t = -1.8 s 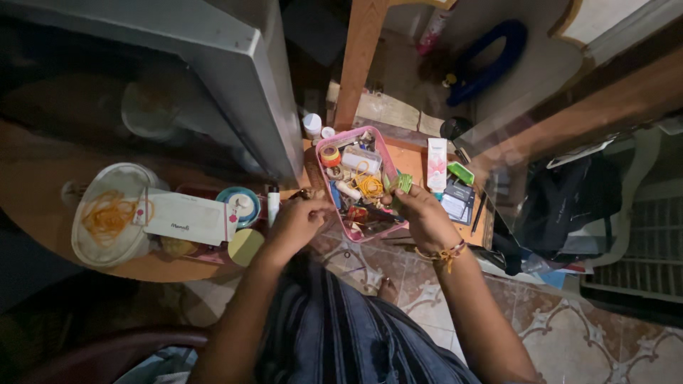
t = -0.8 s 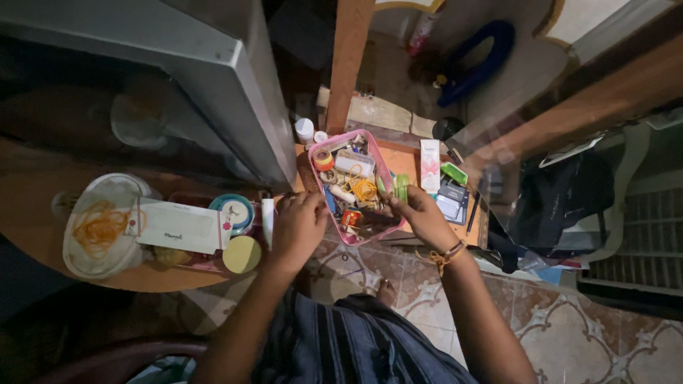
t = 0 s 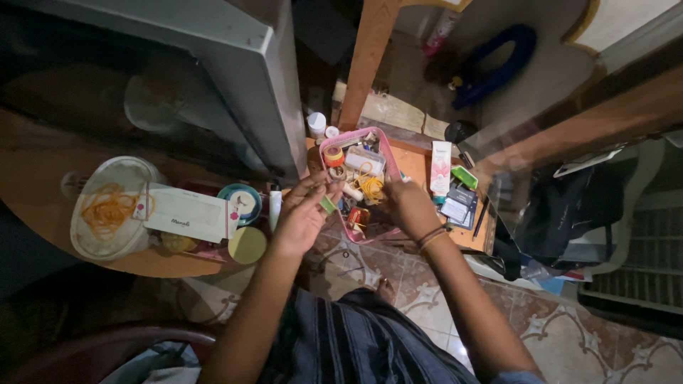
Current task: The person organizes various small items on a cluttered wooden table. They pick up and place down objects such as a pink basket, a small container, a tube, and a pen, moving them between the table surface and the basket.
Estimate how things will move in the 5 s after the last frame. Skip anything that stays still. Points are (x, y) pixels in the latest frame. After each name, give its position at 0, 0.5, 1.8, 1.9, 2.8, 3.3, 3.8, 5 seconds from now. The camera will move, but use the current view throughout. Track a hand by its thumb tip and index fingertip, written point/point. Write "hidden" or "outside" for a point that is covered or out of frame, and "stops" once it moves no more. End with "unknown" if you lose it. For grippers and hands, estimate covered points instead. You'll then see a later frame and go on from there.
bunch of green bangles: (327, 204) (312, 215) (333, 206) (334, 207) (313, 231) (312, 232) hidden hidden
blue pencil: hidden (372, 203) (412, 169) (420, 164) hidden hidden (420, 186) (420, 186)
small clear plastic box: (365, 161) (365, 161) (365, 161) (365, 161) (351, 157) (384, 148) (374, 210) (364, 209)
left hand: (319, 191)/(323, 176) (301, 193)/(307, 173) (333, 188)/(345, 172) (334, 190)/(346, 170) (312, 217)/(318, 189) (312, 215)/(319, 192) (368, 227)/(362, 184) (337, 196)/(358, 191)
right hand: (379, 202)/(384, 195) (395, 205)/(394, 199) (417, 201)/(421, 187) (422, 198)/(424, 186) (359, 167)/(360, 138) (388, 167)/(394, 133) (386, 233)/(387, 189) (386, 220)/(385, 219)

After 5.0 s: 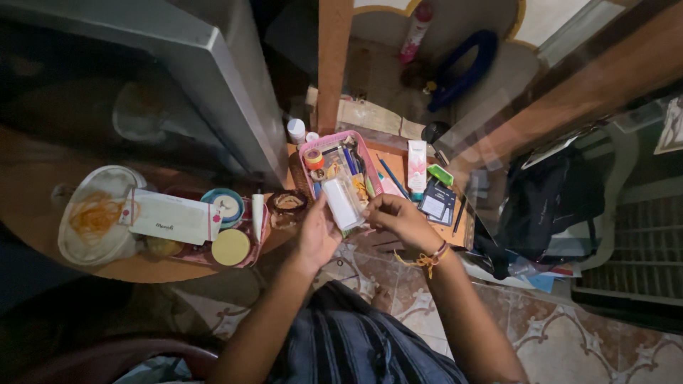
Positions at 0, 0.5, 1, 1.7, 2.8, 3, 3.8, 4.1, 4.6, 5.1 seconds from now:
bunch of green bangles: hidden hidden hidden hidden hidden hidden hidden (305, 235) (299, 234) (292, 233)
small clear plastic box: (344, 204) (350, 217) (358, 223) (348, 231) (358, 236) (346, 228) (310, 206) (314, 215) (309, 240) (303, 245)
left hand: (320, 195)/(340, 189) (331, 196)/(361, 197) (343, 199)/(371, 205) (346, 211)/(372, 219) (346, 202)/(380, 223) (327, 190)/(368, 209) (311, 204)/(314, 191) (302, 208)/(311, 202) (291, 219)/(295, 217) (281, 226)/(286, 221)
right hand: (367, 214)/(367, 214) (372, 208)/(368, 207) (372, 198)/(362, 191) (369, 249)/(362, 225) (377, 214)/(385, 194) (369, 227)/(362, 204) (350, 222)/(348, 197) (334, 219)/(331, 203) (325, 231)/(321, 221) (320, 237)/(317, 231)

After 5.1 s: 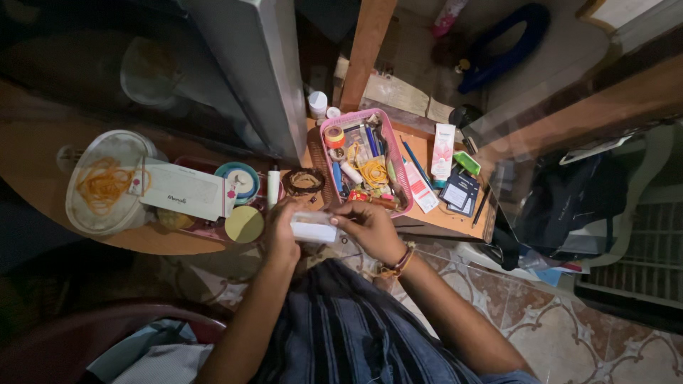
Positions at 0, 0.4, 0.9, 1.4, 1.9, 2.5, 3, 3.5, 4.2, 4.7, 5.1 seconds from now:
bunch of green bangles: (303, 213) (297, 211) (298, 212) (297, 214) (305, 212) (302, 218) (301, 215) (322, 210) (324, 213) (320, 216) (321, 208)
small clear plastic box: (314, 226) (424, 150) (421, 162) stops
yellow cord: (372, 171) (372, 171) (368, 166) (375, 164) (494, 106) (420, 137) stops
tan paper packet: hidden hidden hidden hidden (372, 172) (372, 172) (430, 177) (477, 181) (467, 184) (458, 185) (458, 185)
left hand: (292, 204)/(297, 199) (295, 187)/(309, 178) (296, 192)/(308, 181) (296, 195)/(306, 184) (302, 193)/(310, 180) (303, 199)/(316, 188) (299, 194)/(311, 183) (324, 189)/(337, 180) (325, 192)/(339, 182) (321, 193)/(331, 186) (321, 186)/(333, 180)
right hand: (333, 220)/(329, 213) (440, 159)/(445, 157) (362, 189)/(372, 169) (378, 190)/(375, 181) (498, 115)/(502, 106) (388, 173)/(384, 154) (391, 163)/(391, 152) (482, 188)/(489, 186) (442, 182)/(445, 178) (372, 204)/(375, 197) (386, 183)/(382, 179)

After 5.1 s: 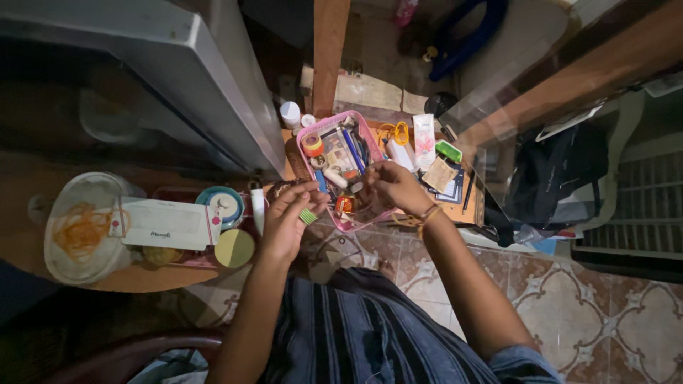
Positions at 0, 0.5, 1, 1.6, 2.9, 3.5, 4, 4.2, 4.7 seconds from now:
pink plastic basket: (346, 171) (346, 171) (346, 171) (349, 173) (354, 187) (350, 190) (349, 189) (350, 181) (355, 169)
bunch of green bangles: (307, 217) (309, 213) (302, 220) (299, 226) (321, 226) (319, 230) (317, 231) (319, 228) (324, 220)
small brown tube: (368, 192) (387, 170) (404, 148) (409, 140) stops
small orange and yellow container: (312, 145) (312, 145) (312, 145) (312, 145) (334, 143) (358, 125) (317, 121) stops
blue ballpoint pen: (353, 151) (353, 151) (353, 151) (353, 151) hidden (345, 170) (342, 170) (340, 171) hidden
white thread spool: (335, 178) (335, 178) (335, 178) (335, 178) (345, 195) (344, 201) (343, 199) (344, 197) hidden
small red packet: (344, 205) (344, 205) (344, 205) (344, 205) hidden (367, 217) (367, 214) hidden hidden
left hand: (304, 195)/(315, 187) (309, 192)/(322, 183) (307, 199)/(319, 192) (303, 205)/(312, 195) (331, 197)/(318, 186) (330, 204)/(321, 195) (325, 201)/(317, 195) (327, 194)/(318, 195) (322, 193)/(326, 192)
right hand: (369, 181)/(365, 177) (423, 175)/(418, 173) (406, 172)/(414, 157) (401, 198)/(400, 181) (351, 185)/(349, 153) (364, 141)/(366, 125) (362, 155)/(364, 144) (362, 227)/(369, 209) (399, 165)/(403, 172)

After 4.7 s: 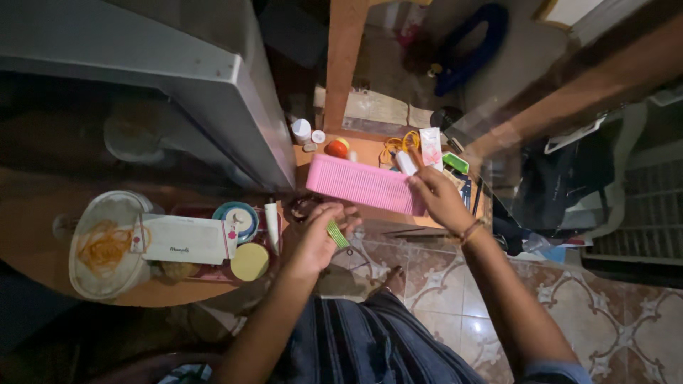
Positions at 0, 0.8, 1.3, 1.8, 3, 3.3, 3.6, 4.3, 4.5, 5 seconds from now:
pink plastic basket: (367, 185) (390, 141) (395, 146) (401, 159) (393, 203) (394, 207) (384, 201) (375, 208) (376, 215) (384, 235)
bunch of green bangles: (337, 235) (341, 235) (357, 220) (343, 220) hidden hidden (329, 246) (319, 254) (319, 259) (340, 291)
thin blue and silver pen: hidden hidden hidden (400, 152) (375, 226) (372, 231) (377, 234) (386, 241) (376, 247) (367, 257)
left hand: (335, 208)/(338, 207) (340, 211)/(344, 206) (353, 196)/(355, 196) (340, 194)/(350, 194) (334, 235)/(332, 209) (338, 240)/(332, 210) (332, 235)/(323, 210) (321, 235)/(327, 223) (323, 239)/(323, 222) (339, 271)/(336, 256)
right hand: (411, 181)/(414, 187) (450, 128)/(430, 137) (461, 150)/(444, 157) (443, 196)/(445, 194) (395, 222)/(392, 210) (385, 237)/(381, 229) (398, 216)/(397, 207) (424, 207)/(422, 199) (388, 242)/(393, 237) (377, 265)/(381, 256)

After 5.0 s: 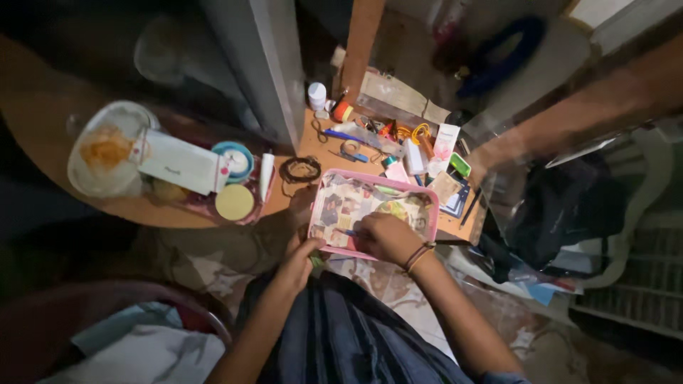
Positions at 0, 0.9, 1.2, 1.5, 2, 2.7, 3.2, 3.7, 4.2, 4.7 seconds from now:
pink plastic basket: (372, 215) (348, 211) (341, 202) (343, 196) (341, 192) (342, 191) (343, 188) stops
bunch of green bangles: (316, 261) (291, 253) (288, 245) (292, 240) (292, 236) (291, 232) stops
blue ballpoint pen: (347, 137) (347, 137) (347, 137) (347, 137) (347, 137) (347, 137) (353, 121) (349, 134) (320, 174) (313, 175)
thin blue and silver pen: (350, 233) (344, 239) (340, 227) (341, 219) (337, 216) hidden hidden hidden hidden hidden
left hand: (319, 241)/(320, 226) (298, 232)/(296, 220) (293, 219)/(291, 211) (295, 211)/(296, 207) (294, 207)/(295, 201) (292, 203)/(289, 199) stops
right hand: (358, 242)/(364, 234) (383, 199)/(382, 191) (386, 154)/(388, 145) (386, 140)/(389, 128) (356, 184)/(352, 178) (384, 136)/(378, 127) (394, 126)/(392, 120) (386, 151)/(390, 144) (362, 173)/(364, 166) (353, 166)/(358, 157)

